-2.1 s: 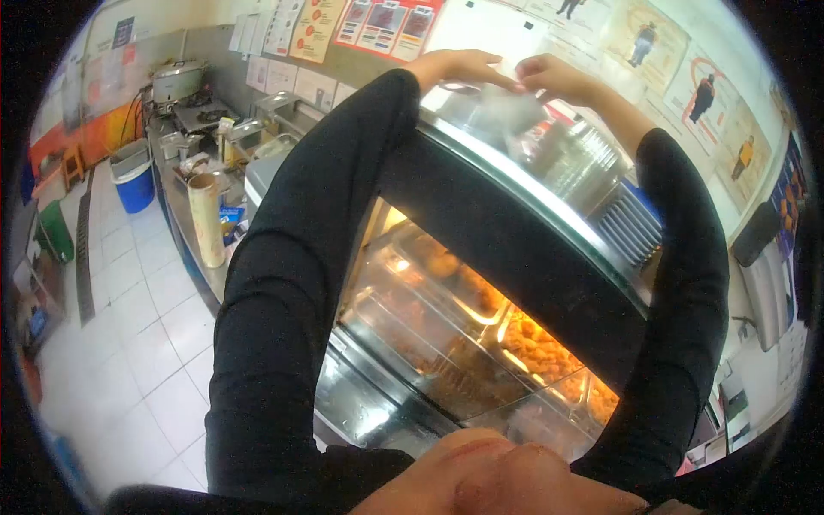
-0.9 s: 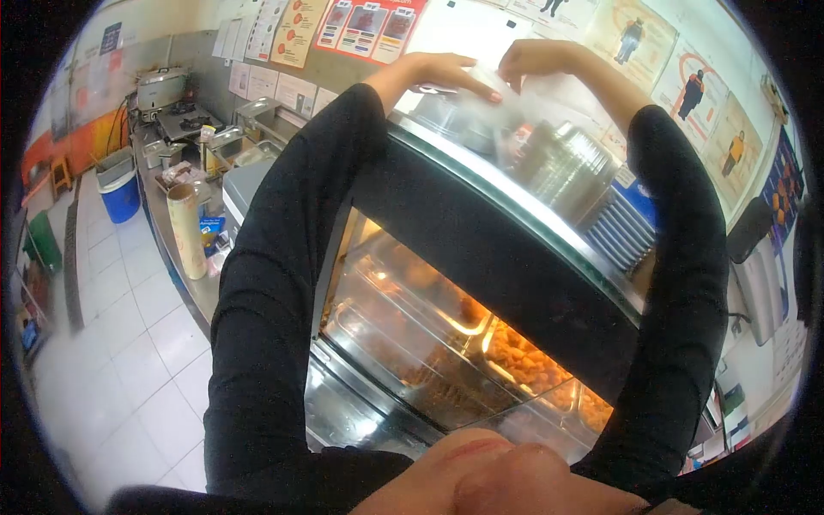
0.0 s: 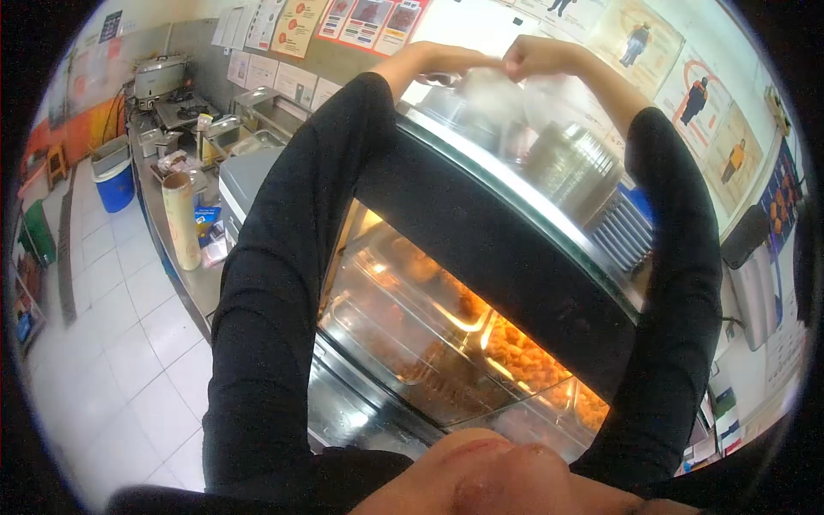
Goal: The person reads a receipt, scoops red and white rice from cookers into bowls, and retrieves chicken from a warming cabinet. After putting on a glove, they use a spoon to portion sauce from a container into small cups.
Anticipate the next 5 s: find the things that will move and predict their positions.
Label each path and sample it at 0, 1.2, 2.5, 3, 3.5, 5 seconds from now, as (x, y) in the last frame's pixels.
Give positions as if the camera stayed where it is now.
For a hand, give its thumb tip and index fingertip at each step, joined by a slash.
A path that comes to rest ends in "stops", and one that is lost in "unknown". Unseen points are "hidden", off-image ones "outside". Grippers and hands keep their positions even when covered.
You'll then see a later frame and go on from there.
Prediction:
white paper receipt: hidden hidden (645, 507) (679, 498) stops
translucent divided bowl insert: (551, 100) hidden outside stops
translucent divided bowl insert: (491, 97) hidden (648, 514) (634, 514) outside outside
left hand: (506, 85)/(483, 70) (473, 61)/(471, 28) (644, 511)/(651, 494) (675, 507)/(683, 490) outside/(684, 494) outside
right hand: (516, 79)/(516, 82) (777, 148)/(772, 134) outside outside outside (672, 509)/(689, 486)

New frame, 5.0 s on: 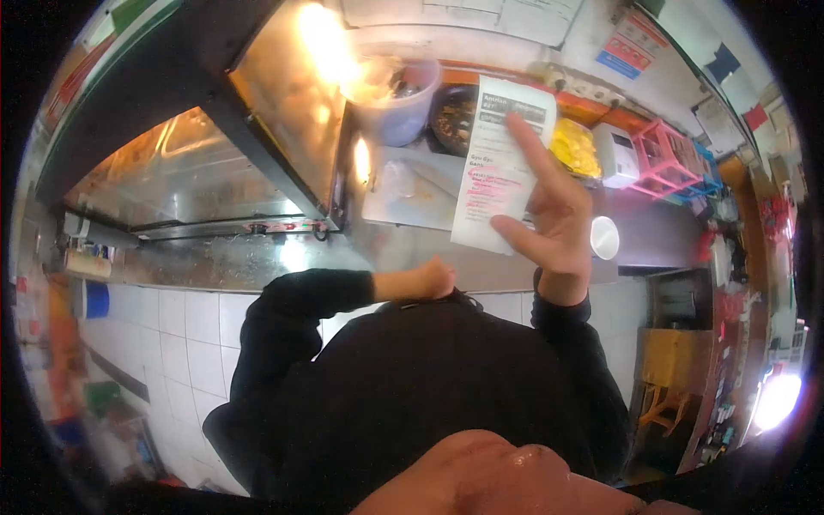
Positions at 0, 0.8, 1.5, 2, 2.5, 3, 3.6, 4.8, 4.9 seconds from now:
white paper receipt: (502, 165) (529, 151) (520, 174) (497, 161) (468, 157) (503, 182) (589, 189) (579, 240) (572, 239)
left hand: (442, 295)/(434, 290) (483, 184)/(481, 163) (467, 203)/(465, 201) (402, 168)/(419, 136) (457, 201)/(457, 195) (468, 200)/(470, 187) (542, 190)/(555, 191) (488, 180)/(473, 177) (504, 177)/(494, 175)
right hand: (500, 220)/(513, 120) (519, 196)/(545, 139) (489, 189)/(491, 172) (453, 203)/(477, 162) (444, 209)/(470, 152) (477, 212)/(503, 179) (567, 214)/(588, 187) (577, 261)/(577, 241) (574, 259)/(572, 242)

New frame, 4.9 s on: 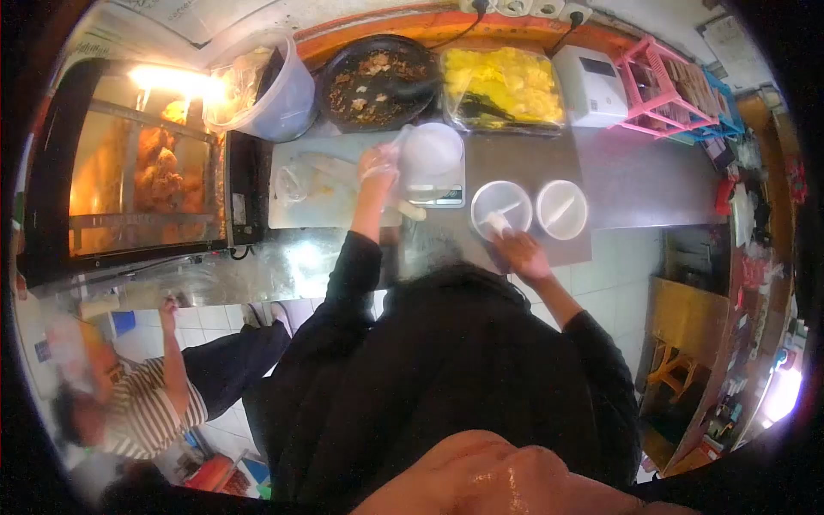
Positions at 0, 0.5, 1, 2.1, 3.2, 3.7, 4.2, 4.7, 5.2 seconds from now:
white paper receipt: (498, 225) (508, 218) (453, 171) (357, 190) (145, 269) (253, 238) (191, 202) (138, 253) (106, 277)
blue and white paper bowl: (500, 211) (508, 199) (446, 159) (428, 163) stops
translucent divided bowl insert: (501, 210) (508, 198) (446, 157) (438, 156) stops
sliding glass cabinet door: (124, 269) (124, 269) (124, 269) (124, 269) (124, 269) (124, 269) (124, 269) (109, 261) (96, 290)
left hand: (400, 153)/(392, 151) (425, 153)/(421, 145) (361, 154)/(366, 149) (174, 298)/(177, 292) (157, 299)/(162, 286) (173, 280)/(172, 269) (162, 303)/(162, 299) (144, 335)/(145, 332) (142, 340)/(142, 337)
right hand: (504, 250)/(495, 232) (516, 244)/(503, 228) (455, 204)/(445, 176) (351, 218)/(338, 191) (173, 303)/(124, 243) (279, 321)/(256, 160) (218, 254)/(187, 236) (143, 261)/(128, 263) (113, 287)/(101, 290)

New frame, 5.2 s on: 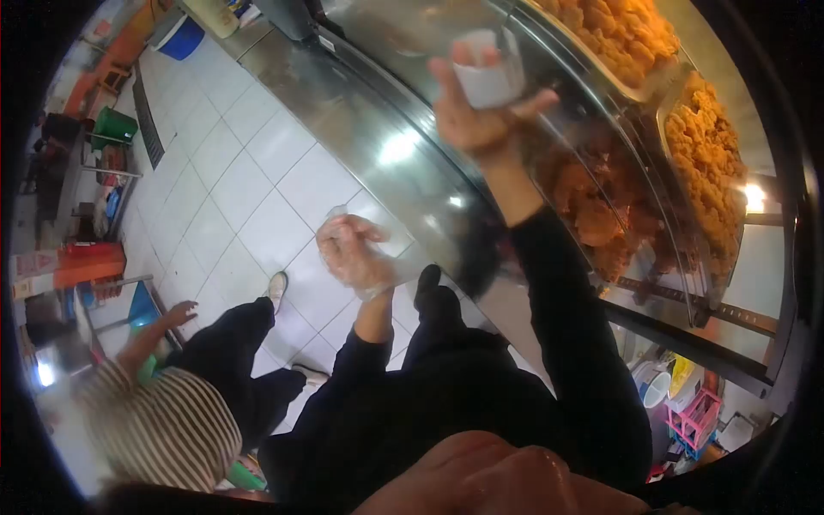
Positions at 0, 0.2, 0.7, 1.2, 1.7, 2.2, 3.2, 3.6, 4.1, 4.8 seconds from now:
white paper receipt: (487, 70) (429, 47) (527, 254) (531, 197) (546, 268) (542, 277) (558, 348) hidden hidden (622, 454)
black serving spoon: hidden (566, 101) (566, 103) (582, 175) (586, 249) (586, 252) (594, 335) (601, 399) (631, 445) (646, 442)
square steel sauce pan: hidden hidden hidden hidden hidden (588, 122) (560, 255) (555, 379) (598, 408) (608, 406)
square steel lid: hidden hidden hidden hidden hidden hidden (554, 226) (554, 363) (599, 396) (622, 368)
sliding glass cabinet door: (483, 51) (404, 60) outside outside outside outside outside hidden hidden hidden
left hand: (339, 226)/(340, 215) (364, 187)/(364, 174) (517, 118)/(523, 98) (550, 233)/(538, 222) (514, 36)/(522, 31) (542, 80)/(537, 77) (474, 247)/(467, 218) (505, 386)/(510, 363) (569, 400)/(573, 389) (629, 377)/(634, 366)
right hand: (434, 81)/(434, 48) (408, 66)/(395, 30) (529, 255)/(524, 241) (558, 202)/(536, 198) (575, 259)/(557, 266) (567, 267)/(550, 276) (573, 349)/(560, 352) (595, 414)/(587, 418) (623, 456)/(616, 456) (633, 450)/(628, 447)

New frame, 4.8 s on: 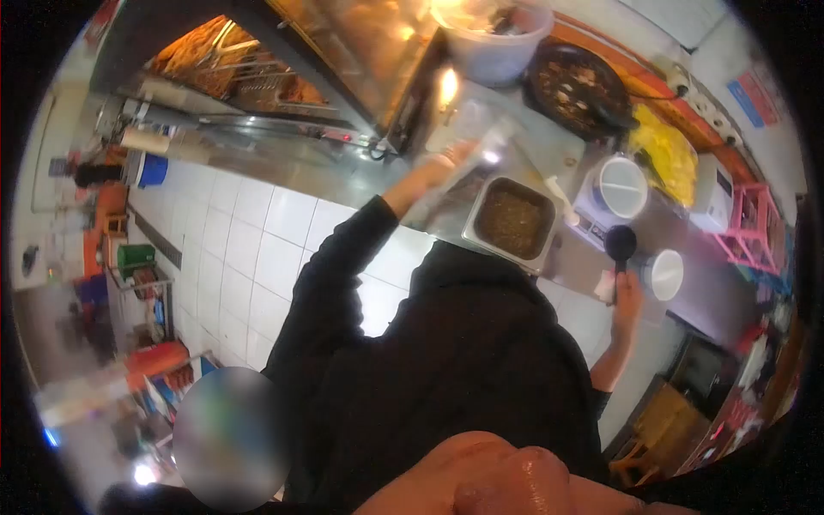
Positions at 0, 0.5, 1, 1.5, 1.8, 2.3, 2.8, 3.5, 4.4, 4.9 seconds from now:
white paper receipt: (606, 286) (582, 246) (556, 211) (544, 235) (536, 251) (547, 250) (543, 243) (548, 247) (590, 248) (655, 202)
black serving spoon: (621, 245) (538, 212) (520, 210) (509, 227) (507, 230) (521, 222) (502, 232) (517, 228) (548, 211) (635, 168)
square steel lid: (474, 161) (467, 144) stops
left hand: (487, 163)/(492, 151) (424, 136)/(431, 139) (475, 220)/(472, 217) (491, 223)/(487, 221) (492, 222)/(486, 220) (487, 223)/(482, 217) (488, 224)/(482, 220) (489, 225)/(485, 222) (467, 152)/(477, 141) (432, 171)/(438, 157)
right hand: (622, 273)/(612, 272) (555, 231)/(554, 220) (529, 224)/(531, 219) (513, 232)/(513, 233) (529, 230)/(527, 232) (544, 230)/(543, 228) (518, 252)/(515, 249) (543, 230)/(540, 229) (581, 221)/(572, 223) (650, 181)/(647, 177)

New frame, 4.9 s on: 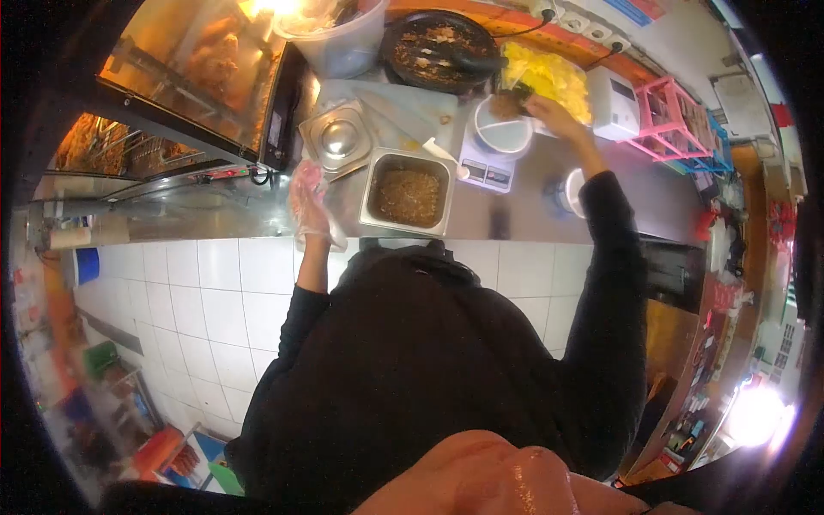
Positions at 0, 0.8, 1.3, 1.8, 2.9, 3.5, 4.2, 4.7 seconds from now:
white paper receipt: (541, 126) (542, 136) (548, 137) (431, 214) (605, 122) (581, 203) (532, 101) (542, 158)
blue and white paper bowl: (502, 126) (502, 126) (502, 126) (502, 126) (586, 120) (580, 146) stops
blue and white paper bowl: (573, 193) (573, 193) (573, 193) (573, 193) (573, 193) (582, 194) (499, 124) (498, 125)
translucent divided bowl insert: (503, 124) (503, 124) (503, 124) (503, 124) (588, 118) (581, 143) stops
translucent divided bowl insert: (577, 193) (577, 193) (577, 193) (577, 193) (577, 193) (584, 193) (500, 122) (498, 122)
black serving spoon: (511, 102) (518, 99) (518, 101) (409, 194) stops
left hand: (297, 175)/(305, 161) (287, 188)/(294, 174) (282, 185)/(292, 175) (320, 173)/(310, 174) (312, 196)/(300, 189) (329, 203)/(311, 198) (316, 226)/(300, 224) (299, 237)/(283, 233)
right hand: (527, 108)/(525, 105) (536, 110)/(537, 110) (538, 110)/(534, 110) (424, 203)/(427, 197) (607, 131)/(605, 115) (589, 201)/(593, 199) (520, 117)/(529, 96) (510, 179)/(544, 155)

